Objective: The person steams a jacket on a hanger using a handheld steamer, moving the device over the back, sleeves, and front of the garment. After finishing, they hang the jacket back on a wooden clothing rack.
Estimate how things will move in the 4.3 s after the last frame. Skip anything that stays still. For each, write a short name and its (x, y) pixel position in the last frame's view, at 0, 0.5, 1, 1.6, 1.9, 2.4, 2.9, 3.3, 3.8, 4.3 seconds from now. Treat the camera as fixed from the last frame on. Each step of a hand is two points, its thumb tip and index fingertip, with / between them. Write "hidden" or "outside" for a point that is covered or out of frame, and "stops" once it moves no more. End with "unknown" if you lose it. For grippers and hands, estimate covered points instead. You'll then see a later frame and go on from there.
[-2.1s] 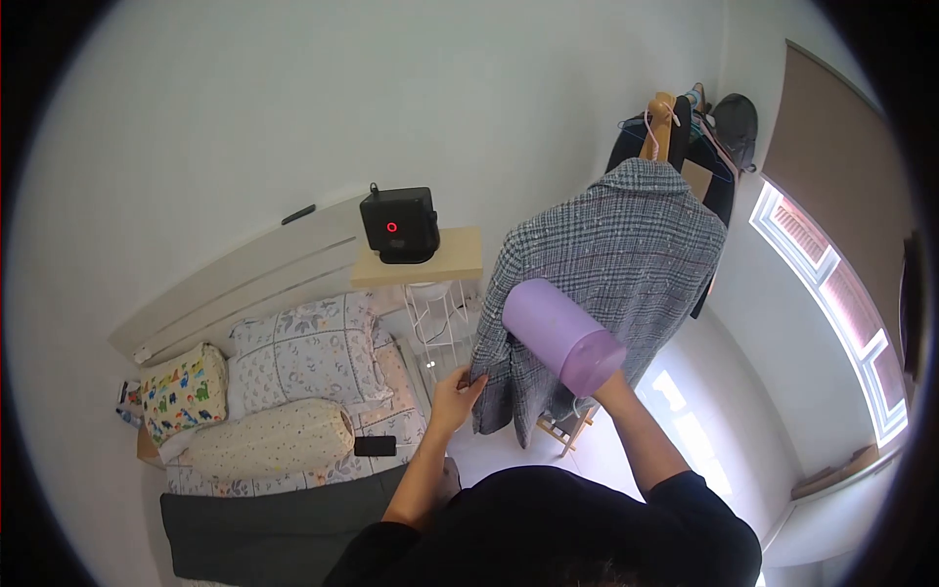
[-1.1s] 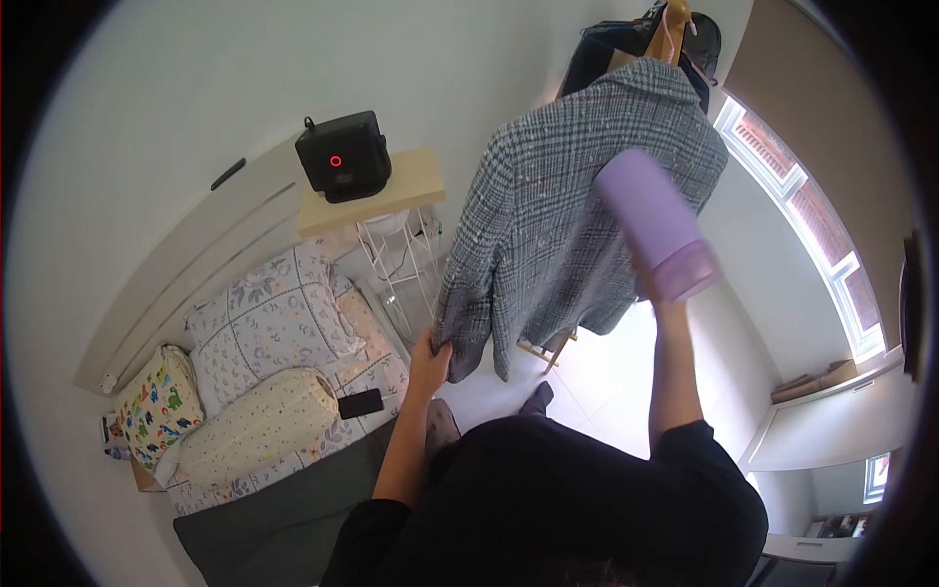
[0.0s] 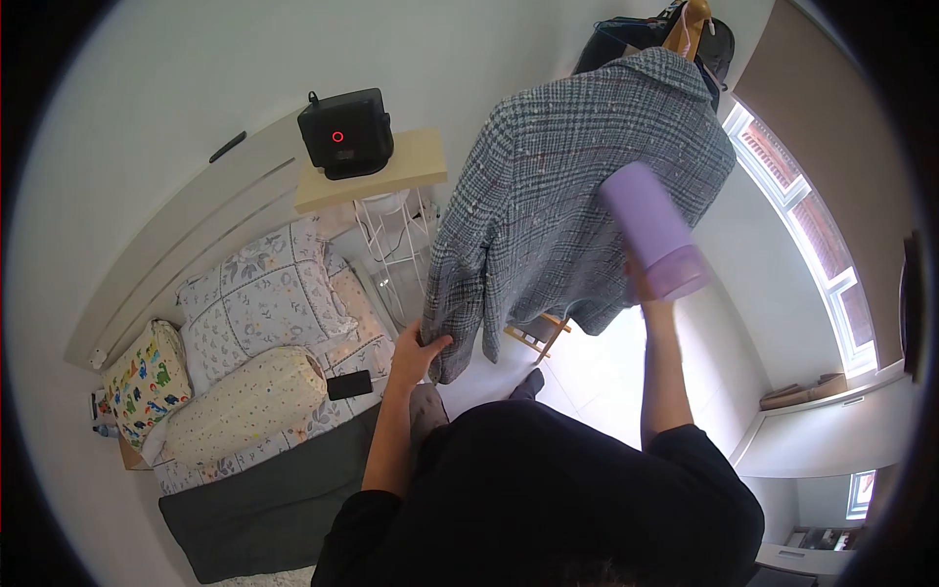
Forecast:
purple handheld steamer: (653, 232) (571, 285) (568, 291) (627, 226) (546, 303) (628, 247) (545, 309) (602, 268) (575, 286) (567, 311)
left hand: (445, 336)/(441, 327) (450, 347)/(445, 334) (447, 347)/(438, 334) (448, 364)/(442, 351) (446, 359)/(442, 350) (449, 349)/(445, 341) (456, 349)/(452, 339) (449, 356)/(445, 347) stops
right hand: (626, 247)/(630, 246) (568, 312)/(565, 296) (571, 317)/(567, 299) (594, 247)/(597, 244) (546, 324)/(542, 306) (605, 275)/(606, 265) (545, 324)/(544, 309) (588, 292)/(589, 275) (569, 305)/(567, 285) (563, 332)/(559, 318)

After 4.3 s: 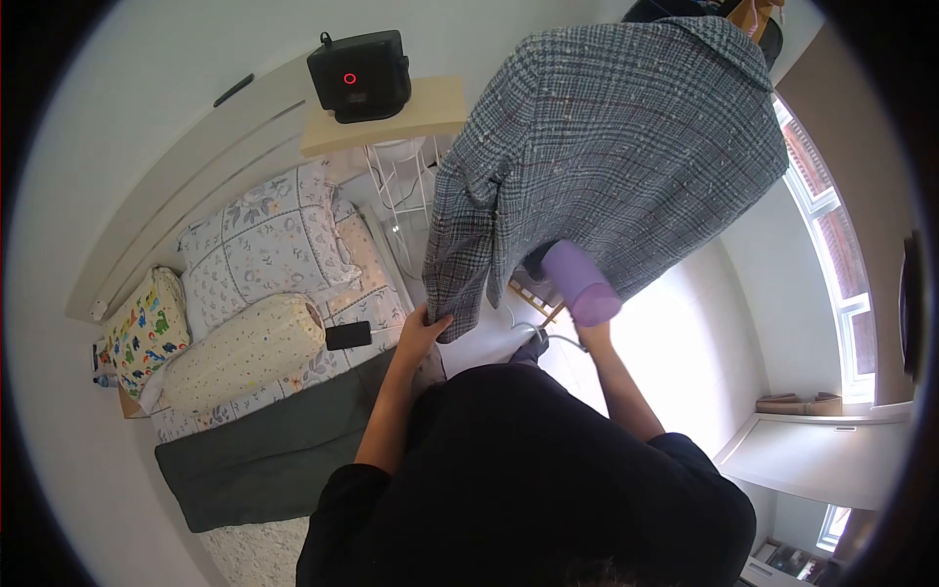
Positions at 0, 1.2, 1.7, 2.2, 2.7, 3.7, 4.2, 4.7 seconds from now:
purple handheld steamer: (581, 283) (650, 290) (740, 262) (572, 272) (518, 252) (482, 314) (542, 262) (501, 329)
left hand: (450, 317)/(447, 306) (449, 312)/(446, 302) (450, 314)/(447, 303) (440, 323)/(436, 312) (429, 322)/(422, 316) (444, 324)/(440, 318) (444, 327)/(446, 321) (450, 332)/(454, 324)
right hand: (574, 306)/(572, 290) (633, 312)/(633, 312) (707, 267)/(707, 272) (561, 312)/(566, 294) (515, 287)/(512, 269) (485, 329)/(483, 314) (513, 312)/(509, 294) (506, 344)/(496, 326)

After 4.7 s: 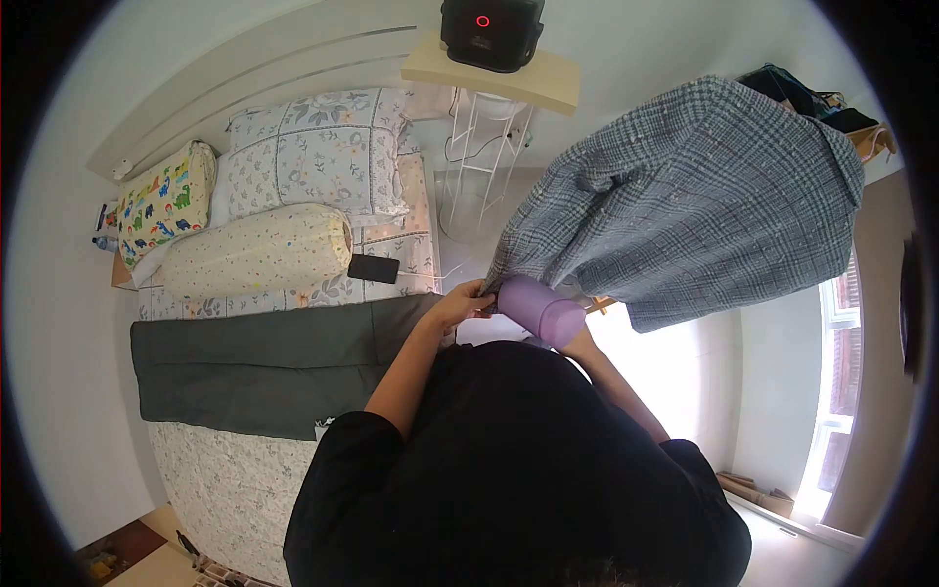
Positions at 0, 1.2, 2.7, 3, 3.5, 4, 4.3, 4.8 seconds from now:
purple handheld steamer: (541, 313) (557, 276) (582, 266) (587, 259) (545, 296) (545, 294) (542, 299) (537, 302)
right hand: (540, 329)/(537, 308) (551, 298)/(553, 278) (569, 292)/(568, 269) (573, 284)/(575, 264) (541, 316)/(543, 295) (541, 311)/(545, 285) (538, 314)/(538, 293) (537, 315)/(537, 293)

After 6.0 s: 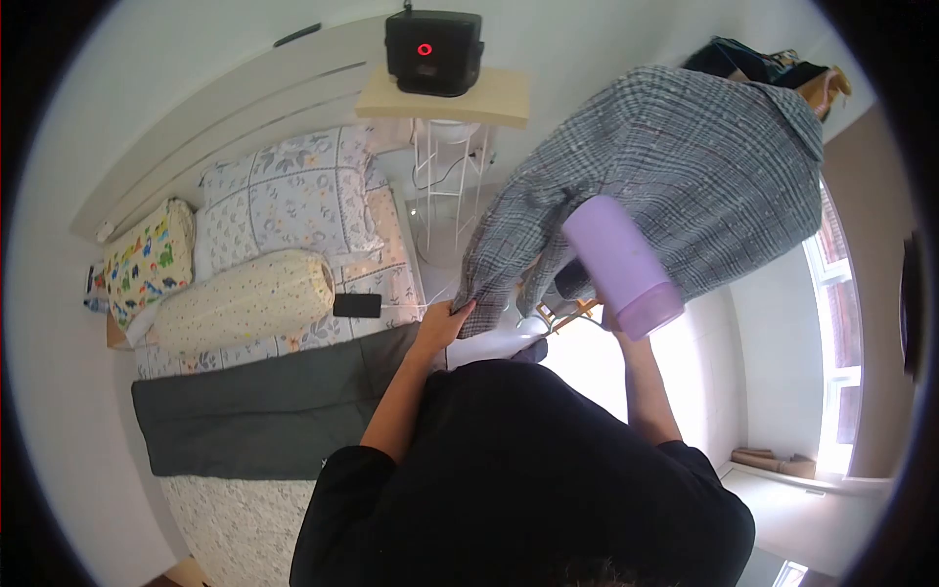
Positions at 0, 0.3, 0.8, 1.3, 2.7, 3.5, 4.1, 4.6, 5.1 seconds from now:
purple handheld steamer: (622, 267) (718, 252) (694, 279) (772, 312) (705, 315) (664, 330) (729, 316) (692, 326) (693, 334)
gray plaid jacket on pink hanger: (660, 188) (646, 194) (674, 190) (729, 206) (803, 284) stops
left hand: (472, 306)/(462, 312) (466, 299)/(458, 286) (541, 254)/(527, 227) (659, 135)/(626, 83) (808, 273)/(814, 264) (808, 281)/(814, 273) (812, 280)/(817, 272) (814, 282)/(819, 274) (818, 274)/(825, 259)
right hand: (600, 286)/(601, 276) (688, 254)/(693, 252) (673, 299)/(686, 279) (754, 312)/(750, 313) (695, 334)/(704, 310) (661, 337)/(663, 323) (728, 313)/(727, 290) (683, 339)/(691, 319) (686, 347)/(690, 332)

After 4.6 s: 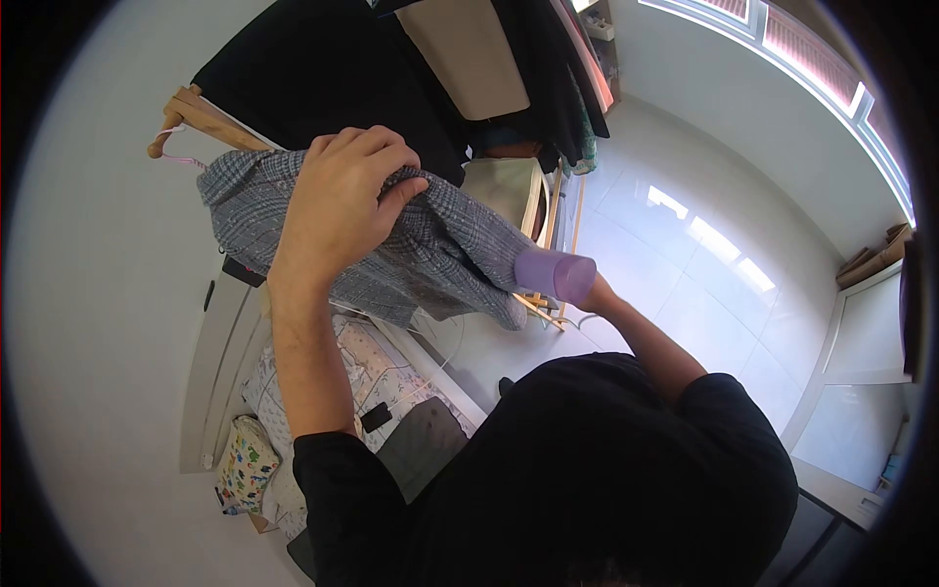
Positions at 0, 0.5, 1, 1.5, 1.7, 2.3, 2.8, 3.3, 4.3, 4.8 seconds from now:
purple handheld steamer: (555, 274) (559, 282) (545, 259) (513, 225) (511, 212) (430, 170) (346, 206) (331, 248) (369, 184) (313, 288)
gray plaid jacket on pink hanger: (367, 242) (369, 245) (368, 239) (352, 243) (347, 246) (298, 277) (278, 301) (272, 298) (263, 298) (275, 277)
left hand: (417, 181)/(408, 165) (421, 160)/(402, 136) (245, 175)/(230, 168) (212, 258)/(203, 253) (213, 271)/(208, 266) (223, 297)/(224, 286) (218, 307)/(221, 289) (216, 306)/(221, 287) (212, 307)/(221, 285) (212, 298)/(221, 280)
right hand: (552, 295)/(547, 269) (560, 301)/(556, 282) (548, 281)/(540, 259) (518, 252)/(508, 221) (515, 243)/(501, 220) (416, 212)/(431, 200) (345, 243)/(345, 225) (346, 277)/(329, 256) (361, 228)/(364, 208) (326, 310)/(312, 287)

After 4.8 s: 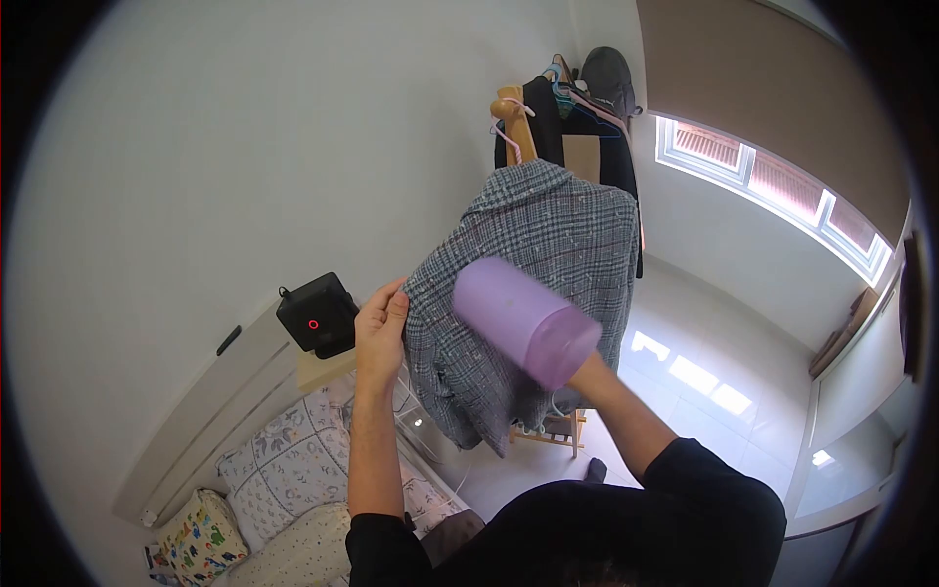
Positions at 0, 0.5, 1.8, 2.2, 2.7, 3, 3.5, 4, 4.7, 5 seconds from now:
purple handheld steamer: (527, 321) (628, 259) (614, 360) (624, 334) (633, 424) (662, 410) (683, 377) (633, 409) (473, 560) outside
gray plaid jacket on pink hanger: (521, 291) (512, 297) (516, 304) (519, 313) (579, 290) (612, 284) (615, 302) (587, 556) outside outside
left hand: (402, 291)/(412, 280) (404, 293)/(414, 281) (402, 282)/(411, 272) (403, 282)/(411, 272) (517, 206)/(500, 197) (520, 141)/(506, 148) (452, 110)/(461, 119) unknown
right hand: (531, 347)/(529, 319) (606, 286)/(612, 278) (605, 377)/(608, 362) (615, 349)/(615, 332) (632, 432)/(631, 424) (657, 426)/(662, 412) (680, 394)/(684, 392) (640, 426)/(640, 422) (490, 556)/(476, 551) (445, 583)/(428, 579)

